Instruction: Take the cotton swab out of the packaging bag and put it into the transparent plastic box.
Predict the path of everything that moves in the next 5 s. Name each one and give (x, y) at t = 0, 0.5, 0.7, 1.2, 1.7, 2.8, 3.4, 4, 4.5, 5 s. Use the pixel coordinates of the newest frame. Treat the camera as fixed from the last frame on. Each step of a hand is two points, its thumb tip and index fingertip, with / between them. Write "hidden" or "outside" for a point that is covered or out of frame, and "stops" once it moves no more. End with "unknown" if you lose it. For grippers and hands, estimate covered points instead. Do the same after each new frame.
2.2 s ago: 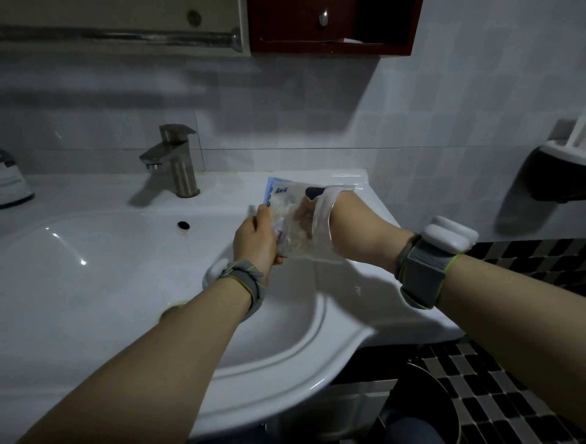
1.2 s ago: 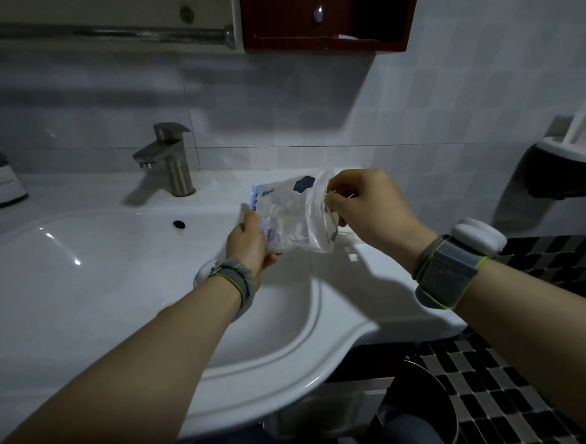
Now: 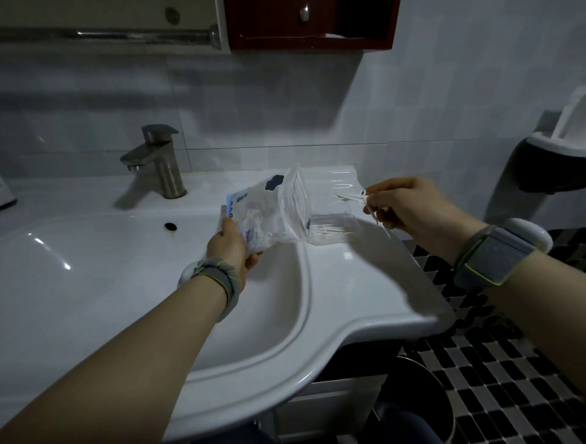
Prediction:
translucent packaging bag: (269, 211) (271, 209) (273, 209) (275, 210) (276, 209) (283, 208) (278, 210) (286, 220) (290, 224) (293, 223)
bunch of white swabs: (360, 199) (337, 220) (331, 225) (335, 226) (329, 229) hidden hidden hidden hidden hidden
left hand: (226, 219)/(243, 225) (228, 219)/(246, 224) (228, 218)/(247, 225) (229, 217)/(249, 224) (230, 216)/(249, 224) (237, 207)/(259, 219) (236, 202)/(254, 208) (244, 204)/(263, 210) (247, 207)/(266, 219) (247, 206)/(266, 219)
right hand: (370, 201)/(364, 198) (356, 216)/(350, 223) (347, 219)/(347, 224) (359, 221)/(357, 224) (367, 205)/(351, 206) (344, 193)/(336, 191) (295, 217)/(293, 218) (292, 202)/(308, 234) (311, 233)/(319, 241) (315, 231)/(308, 236)

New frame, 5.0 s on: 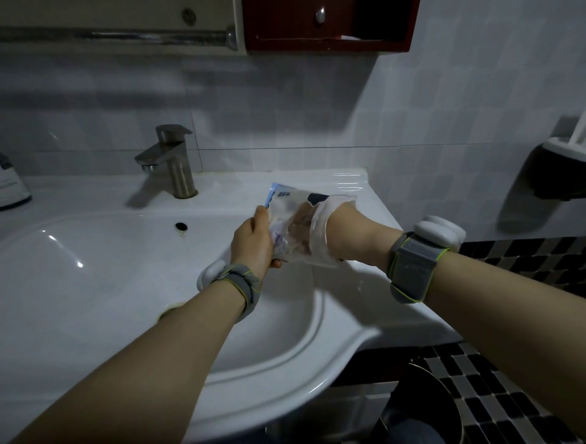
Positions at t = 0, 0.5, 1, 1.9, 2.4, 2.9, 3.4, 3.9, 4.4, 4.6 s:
translucent packaging bag: (305, 225) (292, 221) (290, 216) (273, 211) (277, 210) (288, 206) (298, 199) (308, 193) stops
bunch of white swabs: hidden hidden (319, 209) (354, 210) (343, 229) (339, 231) (343, 230) stops
left hand: (259, 207)/(278, 221) (246, 204)/(265, 221) (243, 208)/(263, 220) (231, 221)/(248, 226) (235, 219)/(251, 224) (253, 213)/(270, 224) (266, 210)/(285, 221) (276, 211)/(297, 219) stops
right hand: (327, 235)/(320, 239) (328, 222)/(299, 211) (329, 207)/(323, 210) (371, 209)/(365, 206) (364, 221)/(359, 220) (365, 213)/(354, 206) (377, 216)/(369, 207) (378, 210)/(381, 201) (373, 212)/(376, 205) (369, 216)/(370, 209)

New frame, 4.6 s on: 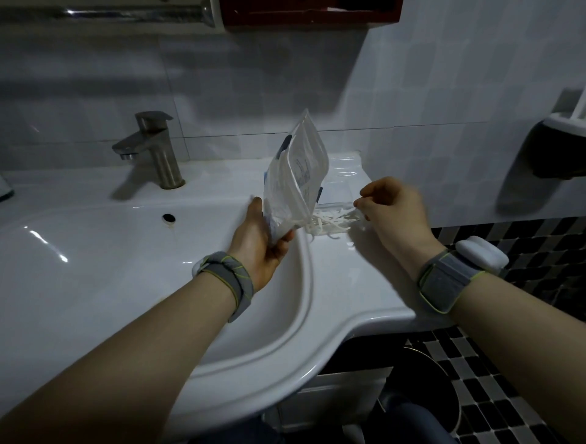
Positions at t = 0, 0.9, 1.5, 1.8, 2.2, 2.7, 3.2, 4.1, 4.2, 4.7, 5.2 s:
translucent packaging bag: (296, 178) (286, 173) (292, 175) (292, 175) (271, 169) (298, 177) (217, 161) (117, 164) (108, 162) (78, 176) (117, 172)
single white swab: hidden hidden hidden hidden hidden hidden hidden (127, 331) (127, 331) (82, 318) (102, 320)
left hand: (262, 199)/(286, 206) (256, 197)/(278, 201) (263, 197)/(288, 205) (264, 198)/(289, 203) (247, 198)/(275, 206) (267, 202)/(290, 210) (202, 196)/(227, 203) (114, 200)/(134, 211) (108, 200)/(126, 212) (70, 210)/(90, 219) (105, 204)/(126, 219)
right hand: (360, 200)/(361, 194) (329, 223)/(333, 193) (350, 205)/(344, 199) (352, 210)/(342, 205) (353, 207)/(346, 202) (368, 207)/(361, 198) (279, 206)/(270, 200) (160, 318)/(165, 321) (155, 318)/(157, 321) (109, 307)/(102, 313) (135, 303)/(129, 305)

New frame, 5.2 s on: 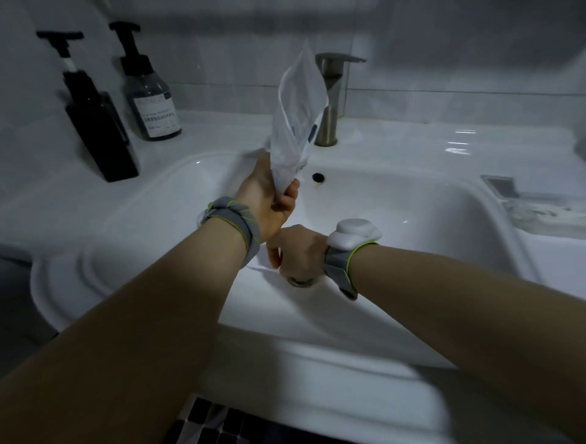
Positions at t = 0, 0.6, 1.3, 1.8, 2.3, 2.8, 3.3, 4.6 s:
translucent packaging bag: (297, 119) (397, 127) (524, 138) (522, 145) (519, 155) (485, 160) (497, 176) (508, 183)
single white swab: (265, 270) (554, 195) hidden hidden hidden hidden hidden hidden
left hand: (276, 153)/(295, 172) (378, 175)/(399, 187) (478, 175)/(504, 191) (474, 174)/(499, 191) (466, 169)/(489, 181) (442, 153)/(449, 160) (455, 156)/(463, 166) (451, 156)/(465, 184)
right hand: (285, 259)/(275, 259) (564, 196)/(533, 191) outside/(581, 182) outside outside (583, 177)/(556, 179) (566, 199)/outside (570, 186)/outside

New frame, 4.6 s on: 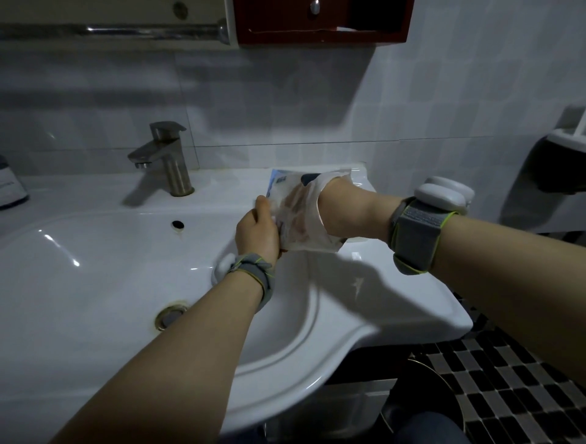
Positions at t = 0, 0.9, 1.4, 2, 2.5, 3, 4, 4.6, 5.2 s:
translucent packaging bag: (305, 210) (302, 212) (292, 204) (289, 205) (285, 193) (292, 193) (294, 179) (300, 178) (301, 179)
bunch of white swabs: hidden hidden (319, 195) (336, 184) (339, 221) (333, 227) stops
left hand: (260, 196)/(280, 215) (256, 196)/(274, 218) (245, 204)/(265, 214) (251, 221)/(266, 223) (261, 214)/(273, 219) (264, 210)/(278, 217) (279, 208)/(295, 204) (282, 207)/(297, 207) (285, 209)/(303, 206)
right hand: (316, 210)/(333, 220) (322, 201)/(301, 201) (336, 196)/(327, 209) (357, 184)/(349, 184) (362, 211)/(352, 208) (353, 216)/(340, 211) (363, 216)/(349, 214) (368, 214)/(363, 218) (366, 214)/(363, 219)

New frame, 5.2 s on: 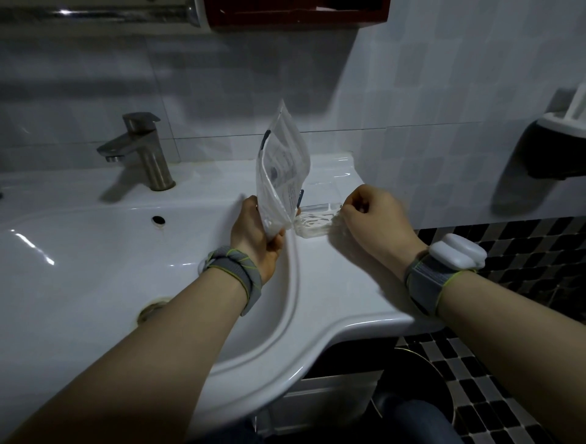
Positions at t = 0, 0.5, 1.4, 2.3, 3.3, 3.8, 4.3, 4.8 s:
translucent packaging bag: (281, 170) (278, 171) (283, 175) (267, 174) (258, 182) (282, 195) (291, 197) (294, 196)
left hand: (265, 201)/(283, 198) (264, 200)/(281, 201) (263, 204)/(272, 201) (246, 205)/(263, 205) (227, 195)/(245, 191) (237, 184)/(259, 183) (233, 179)/(275, 183) (239, 179)/(279, 185)
right hand: (349, 205)/(346, 210) (350, 203)/(348, 207) (358, 199)/(351, 205) (301, 219)/(324, 180) (276, 178)/(263, 181) (276, 215)/(280, 218) (304, 209)/(308, 212) (306, 207)/(312, 211)

